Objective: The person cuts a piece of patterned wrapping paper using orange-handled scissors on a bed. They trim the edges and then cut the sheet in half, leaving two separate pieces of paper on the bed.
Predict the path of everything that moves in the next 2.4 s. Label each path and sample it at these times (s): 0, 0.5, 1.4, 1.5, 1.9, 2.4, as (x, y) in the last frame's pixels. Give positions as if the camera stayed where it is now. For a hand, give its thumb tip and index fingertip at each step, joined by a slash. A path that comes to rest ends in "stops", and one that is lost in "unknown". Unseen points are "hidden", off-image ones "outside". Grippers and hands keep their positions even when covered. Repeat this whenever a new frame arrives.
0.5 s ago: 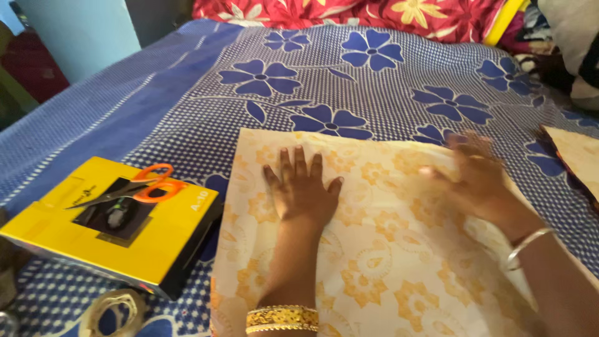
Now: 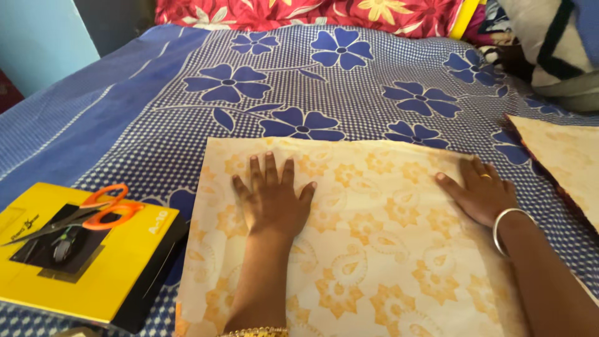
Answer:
right hand: (438, 180)/(464, 157) (391, 165)/(412, 140) (467, 143)/(470, 139) (467, 156)/(467, 156) (455, 169)/(455, 163) (462, 165)/(464, 161)

